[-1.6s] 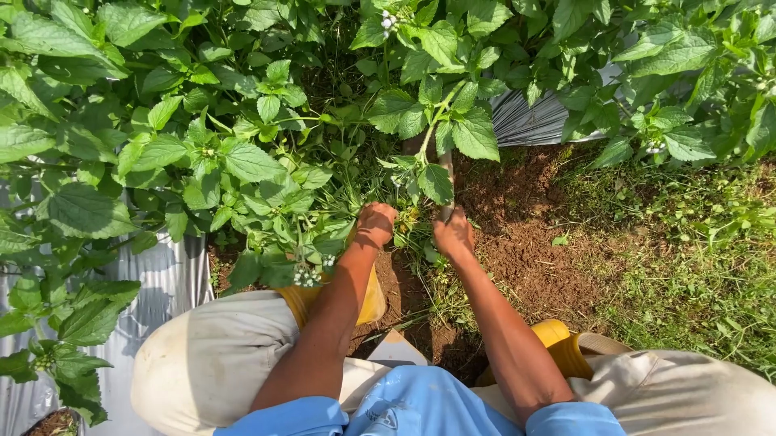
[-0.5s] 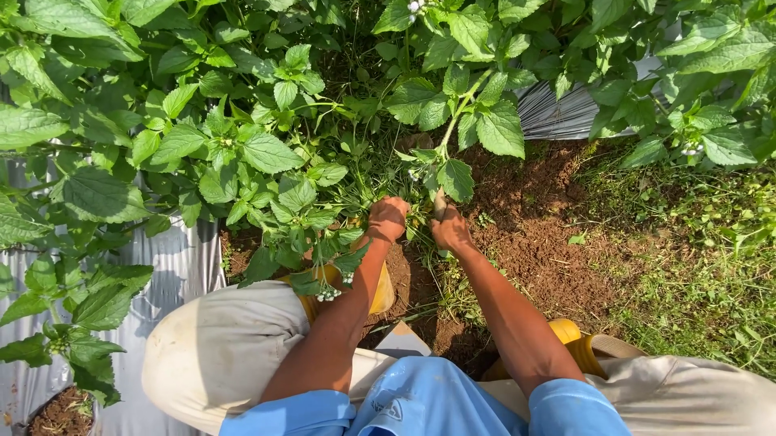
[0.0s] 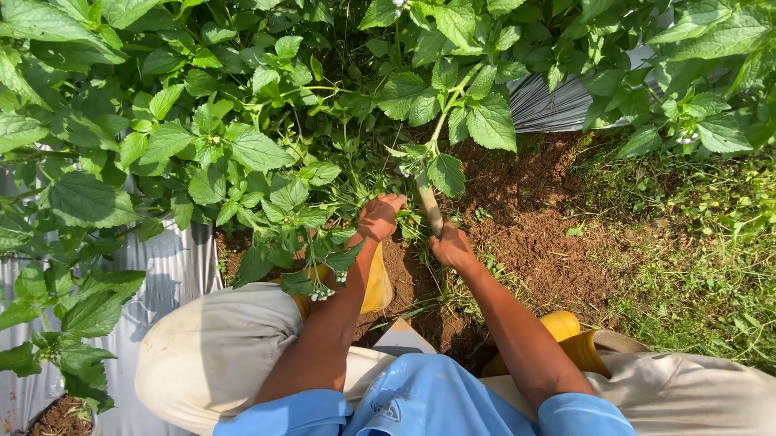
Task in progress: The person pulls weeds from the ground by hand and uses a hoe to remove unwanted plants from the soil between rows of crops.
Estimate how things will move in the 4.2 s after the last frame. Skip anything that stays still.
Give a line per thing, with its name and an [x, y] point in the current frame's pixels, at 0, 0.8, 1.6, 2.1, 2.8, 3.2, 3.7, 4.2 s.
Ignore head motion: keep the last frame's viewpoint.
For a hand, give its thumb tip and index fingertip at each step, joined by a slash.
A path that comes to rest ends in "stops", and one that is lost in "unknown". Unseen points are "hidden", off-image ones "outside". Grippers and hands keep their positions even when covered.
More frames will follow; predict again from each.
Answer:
short hoe with wooden handle: [426, 194] [469, 186] [429, 188] [430, 197] [498, 179] [472, 190] [483, 167] [447, 194]
bunch of green weeds: [378, 197] [390, 205] [381, 201] [383, 206] [391, 218] stops
left hand: [409, 206]/[400, 200] [395, 219]/[381, 175] [394, 219]/[393, 198] [384, 210]/[389, 170] [400, 240]/[396, 226] [399, 245]/[401, 234] [402, 235]/[403, 232] [404, 241]/[409, 224]
right hand: [427, 238]/[434, 241] [436, 245]/[450, 235] [433, 228]/[440, 224] [444, 251]/[449, 241] [477, 243]/[487, 230] [461, 244]/[469, 238] [461, 219]/[465, 213] [464, 247]/[465, 250]

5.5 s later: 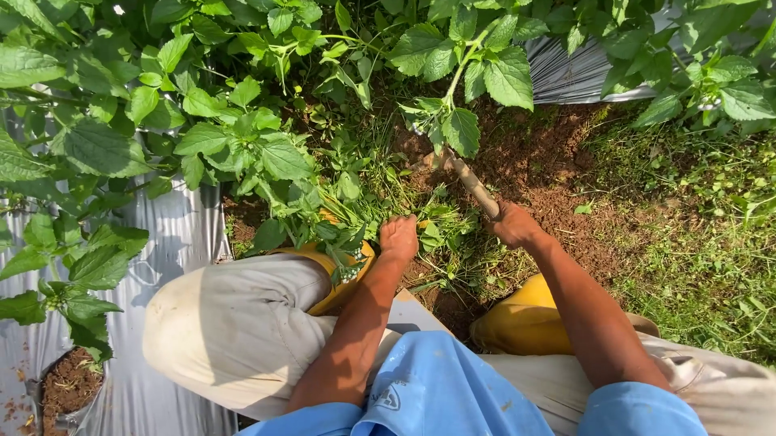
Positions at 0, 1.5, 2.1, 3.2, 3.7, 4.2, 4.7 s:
short hoe with wooden handle: [464, 174] [430, 166] [442, 168] [463, 213] [461, 210] [434, 179] [434, 182]
right hand: [482, 226]/[491, 216] [449, 217]/[455, 210] [460, 213]/[464, 206] [509, 251]/[507, 249] [496, 253]/[494, 239] [448, 227]/[452, 218] [448, 235]/[448, 223]

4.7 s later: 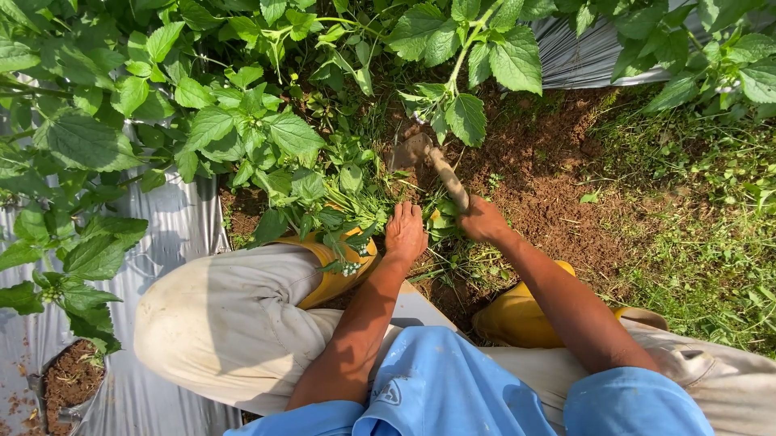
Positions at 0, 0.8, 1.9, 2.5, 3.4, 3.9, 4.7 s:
short hoe with wooden handle: [441, 167] [484, 153] [526, 211] [548, 226] [633, 175] [650, 181] [649, 184]
bunch of green weeds: [395, 211] [400, 207] [461, 231] [478, 216] [568, 143] [577, 152] [577, 152]
left hand: [421, 234]/[418, 219] [423, 230]/[423, 210] [509, 290]/[473, 238] [476, 242]/[486, 224] [543, 162]/[566, 135] [507, 280]/[542, 264] [568, 188]/[581, 183]
right hand: [457, 221]/[456, 210] [493, 209]/[500, 201] [545, 274]/[551, 262] [564, 284]/[564, 274] [600, 239]/[618, 240] [613, 237]/[626, 238] [610, 236]/[618, 235]

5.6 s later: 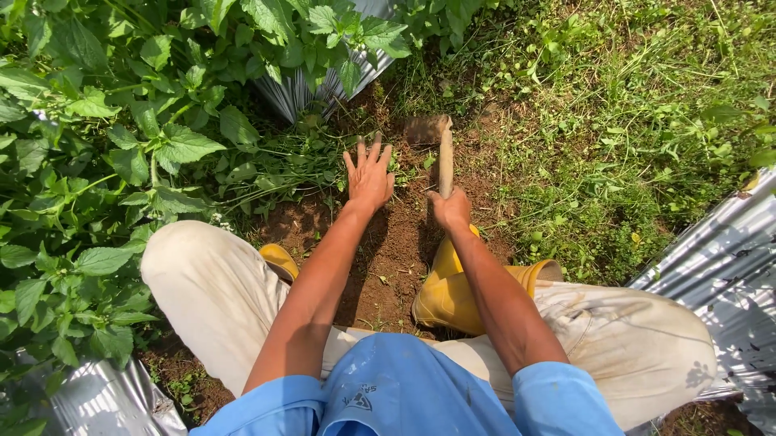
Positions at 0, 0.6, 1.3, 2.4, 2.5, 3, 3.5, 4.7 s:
short hoe with wooden handle: [445, 154] [462, 146] [542, 157] [614, 181] [624, 171] [666, 181] [686, 306] [605, 314]
small leafy weed sprig: hidden hidden [607, 306] [607, 306] [607, 306] [607, 306] [584, 268] hidden
left hand: [388, 177]/[389, 147] [459, 158]/[464, 153] [533, 160]/[531, 163] [553, 203]/[553, 209] [555, 194]/[555, 200] [595, 227]/[603, 225] [583, 284]/[573, 266] [572, 263]/[560, 261]
right hand: [422, 197]/[437, 195] [440, 186]/[452, 188] [502, 208]/[510, 204] [568, 197]/[562, 214] [573, 187]/[570, 204] [604, 201]/[609, 216] [599, 318]/[605, 330] [549, 342]/[568, 363]

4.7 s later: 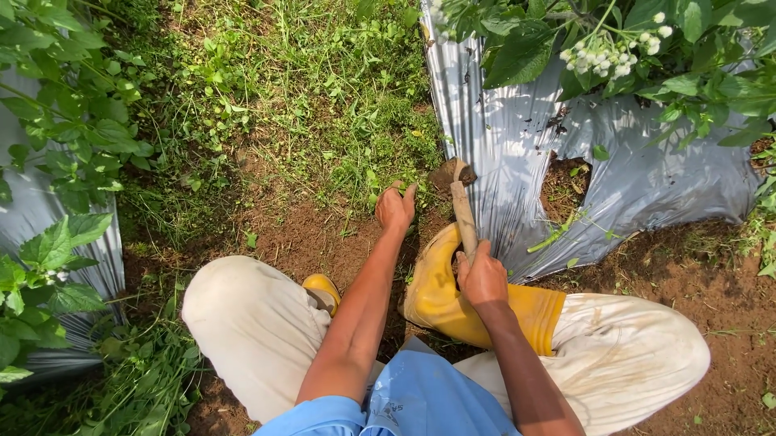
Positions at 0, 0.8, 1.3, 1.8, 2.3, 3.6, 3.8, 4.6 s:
short hoe with wooden handle: [460, 200] [465, 196] [466, 200] [465, 179] [473, 159] [453, 182] [455, 179] [443, 193]
left hand: [412, 188]/[407, 193] [415, 184]/[409, 190] [386, 163]/[389, 172] [420, 199]/[423, 196] [418, 195]/[412, 199] [423, 210]/[418, 214] [422, 211]/[416, 217] [407, 218]/[400, 211]
right hand: [457, 256]/[479, 250] [465, 258]/[486, 246] [474, 259]/[492, 249] [462, 233]/[479, 229] [464, 224]/[483, 222] [450, 235]/[467, 240] [454, 232]/[466, 240] [445, 242]/[461, 235]

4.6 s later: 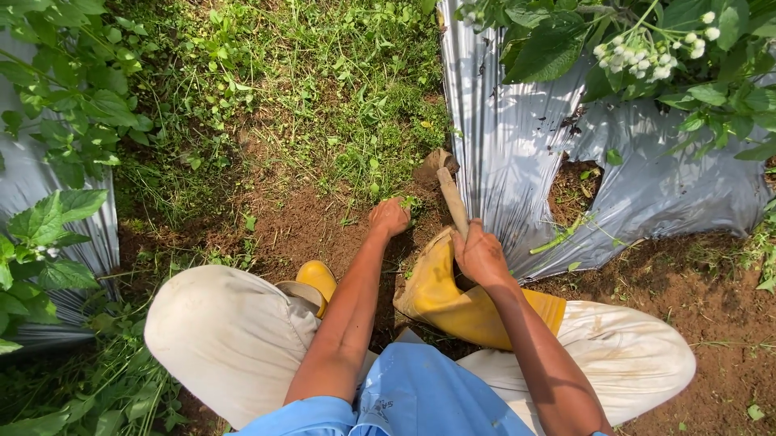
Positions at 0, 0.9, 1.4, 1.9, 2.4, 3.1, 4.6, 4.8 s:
short hoe with wooden handle: [449, 189] [449, 203] [458, 201] [462, 185] [434, 201] [437, 186] [438, 204] [465, 152]
left hand: [410, 211]/[402, 203] [412, 203]/[414, 188] [409, 202]/[411, 202] [392, 209]/[389, 212] [391, 211]/[394, 210] [385, 212]/[390, 210] [386, 219]/[385, 203] [393, 214]/[391, 204]
right hand: [448, 239]/[465, 233] [450, 250]/[467, 251] [459, 256]/[476, 255] [445, 251]/[465, 242] [436, 251]/[444, 253] [431, 235]/[446, 238] [438, 254]/[458, 246] [446, 212]/[464, 213]

